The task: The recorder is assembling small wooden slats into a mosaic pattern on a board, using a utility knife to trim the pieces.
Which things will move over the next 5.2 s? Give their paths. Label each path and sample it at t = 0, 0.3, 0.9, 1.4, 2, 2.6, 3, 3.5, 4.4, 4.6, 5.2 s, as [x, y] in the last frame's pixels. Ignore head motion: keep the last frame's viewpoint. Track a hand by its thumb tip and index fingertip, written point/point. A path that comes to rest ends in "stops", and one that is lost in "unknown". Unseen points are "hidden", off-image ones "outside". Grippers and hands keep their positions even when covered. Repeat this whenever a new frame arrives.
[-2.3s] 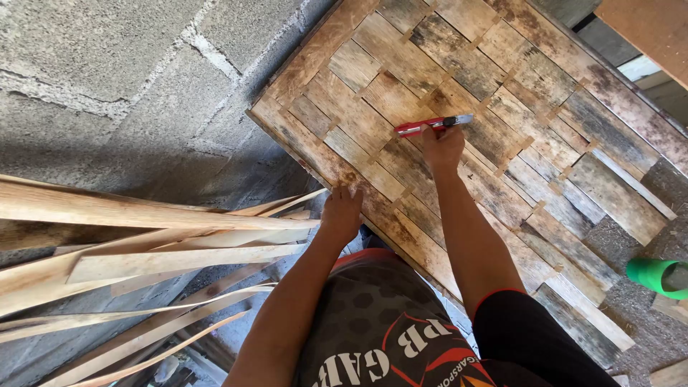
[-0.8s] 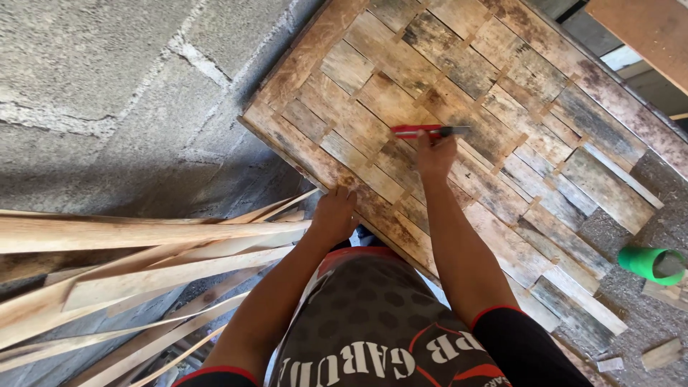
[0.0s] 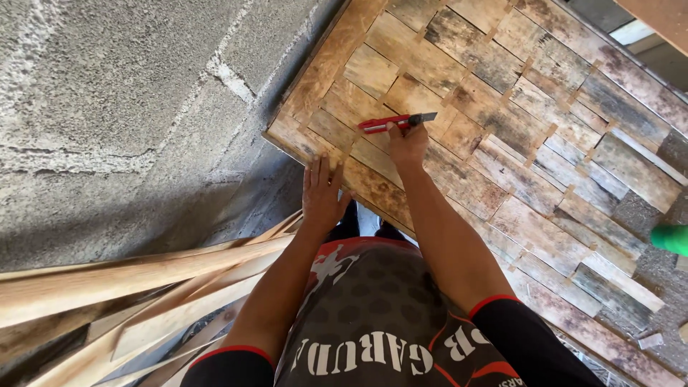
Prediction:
red utility knife: [397, 123] [390, 126] [395, 129] [401, 128] [387, 136] [388, 139] [387, 140] [376, 145] [341, 110] [328, 112] [322, 112]
left hand: [355, 191]/[339, 161] [341, 182]/[332, 154] [333, 171]/[338, 149] [335, 169]/[340, 148] [332, 171]/[338, 148] [332, 169]/[337, 146] [330, 167]/[337, 145] [331, 168]/[336, 145] [329, 171]/[329, 146] [328, 171]/[327, 146] [339, 169]/[326, 144]
right hand: [388, 123]/[401, 125] [382, 129]/[398, 130] [389, 130]/[401, 130] [392, 131]/[403, 130] [379, 140]/[393, 139] [378, 145]/[391, 143] [378, 146]/[393, 148] [372, 147]/[381, 144] [338, 113]/[348, 111] [324, 116]/[335, 115] [318, 116]/[328, 112]

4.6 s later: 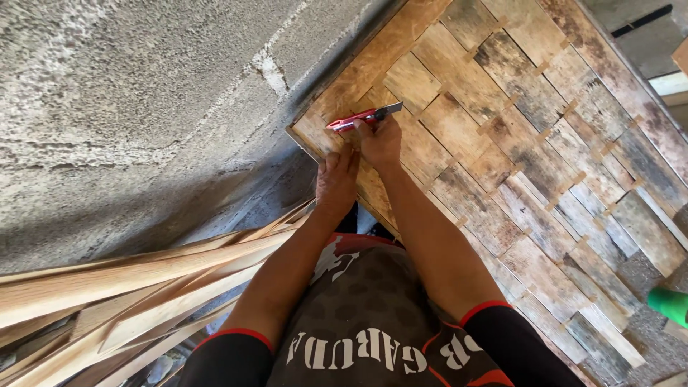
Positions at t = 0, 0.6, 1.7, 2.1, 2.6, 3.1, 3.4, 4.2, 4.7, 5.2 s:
red utility knife: [364, 117] [358, 116] [354, 102] [342, 101] [344, 104] [391, 109] [399, 109] [384, 113] [376, 118] [377, 124]
left hand: [352, 177]/[355, 151] [363, 177]/[356, 149] [360, 182]/[355, 149] stops
right hand: [360, 121]/[370, 121] [354, 120]/[365, 118] [346, 105]/[357, 106] [332, 107]/[343, 111] [334, 106]/[344, 109] [388, 110]/[397, 112] [388, 110]/[397, 113] [375, 116]/[385, 119] [374, 117]/[384, 118] [373, 125]/[381, 128]

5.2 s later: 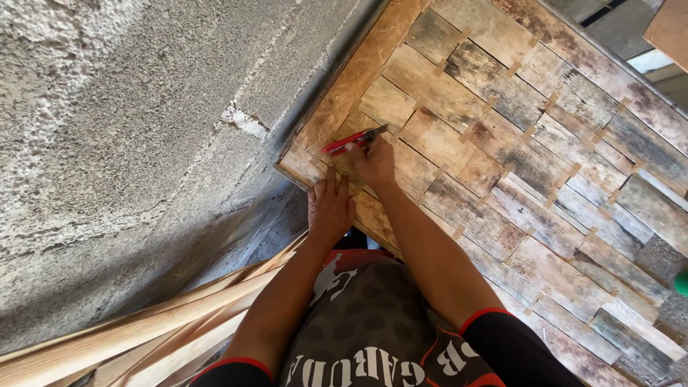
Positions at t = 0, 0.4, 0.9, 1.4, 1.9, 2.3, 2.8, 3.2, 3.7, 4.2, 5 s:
red utility knife: [356, 140] [444, 130] [436, 132] [433, 135] [426, 142] [402, 163] [404, 154] [383, 107] [389, 98] [392, 98] [378, 107]
left hand: [353, 200]/[344, 175] [361, 193]/[350, 172] [377, 193]/[370, 162] [378, 190]/[369, 161] [382, 191]/[356, 151] [372, 182]/[356, 151] [354, 178]/[360, 157] [362, 180]/[360, 158] stops
right hand: [352, 142]/[361, 142] [433, 128]/[442, 128] [428, 132]/[440, 135] [423, 137]/[435, 140] [419, 144]/[430, 145] [400, 162]/[407, 162] [398, 158]/[406, 158] [380, 108]/[392, 111] [378, 102]/[391, 102] [387, 99]/[400, 100] [375, 108]/[388, 111]

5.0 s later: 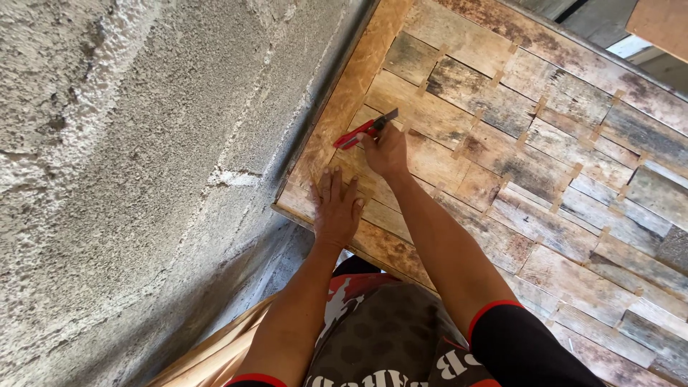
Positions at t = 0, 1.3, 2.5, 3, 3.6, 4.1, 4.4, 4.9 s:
red utility knife: [365, 129] [452, 125] [449, 133] [405, 88] [400, 95] [406, 90] [400, 97] [430, 54]
left hand: [360, 200]/[354, 177] [373, 157]/[326, 132] [371, 156]/[327, 131] [368, 154]/[331, 126] stops
right hand: [363, 131]/[376, 132] [443, 125]/[454, 131] [442, 137]/[449, 141] [397, 89]/[403, 91] [392, 98]/[403, 101] [397, 93]/[410, 101] [392, 103]/[398, 109] [422, 53]/[432, 59]

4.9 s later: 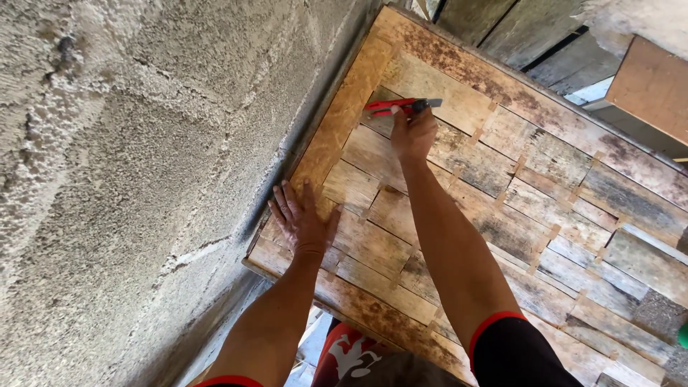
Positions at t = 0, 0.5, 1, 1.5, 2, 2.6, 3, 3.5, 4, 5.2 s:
red utility knife: [403, 106] [410, 99] [451, 86] [458, 105] [463, 109] [461, 114] [455, 115] [468, 109] [458, 111] [440, 134]
right hand: [395, 106]/[405, 111] [401, 99]/[412, 102] [443, 85]/[452, 87] [448, 108]/[463, 110] [454, 108]/[465, 111] [451, 115]/[461, 115] [446, 118]/[457, 118] [458, 112]/[470, 115] [449, 113]/[461, 117] [435, 138]/[441, 138]

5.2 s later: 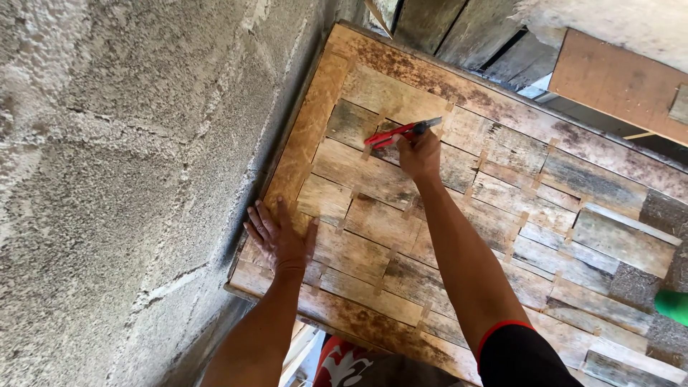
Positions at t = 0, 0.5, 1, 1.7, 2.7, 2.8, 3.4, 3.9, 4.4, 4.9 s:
red utility knife: [402, 132] [394, 139] [398, 140] [477, 133] [462, 136] [463, 136] [480, 99] [481, 102] [473, 119] [451, 161]
right hand: [397, 137]/[404, 135] [389, 145]/[395, 146] [391, 145]/[402, 142] [470, 132]/[481, 130] [454, 140]/[464, 140] [454, 140]/[463, 140] [473, 99]/[487, 102] [474, 102]/[484, 105] [465, 121]/[478, 122] [444, 164]/[457, 164]

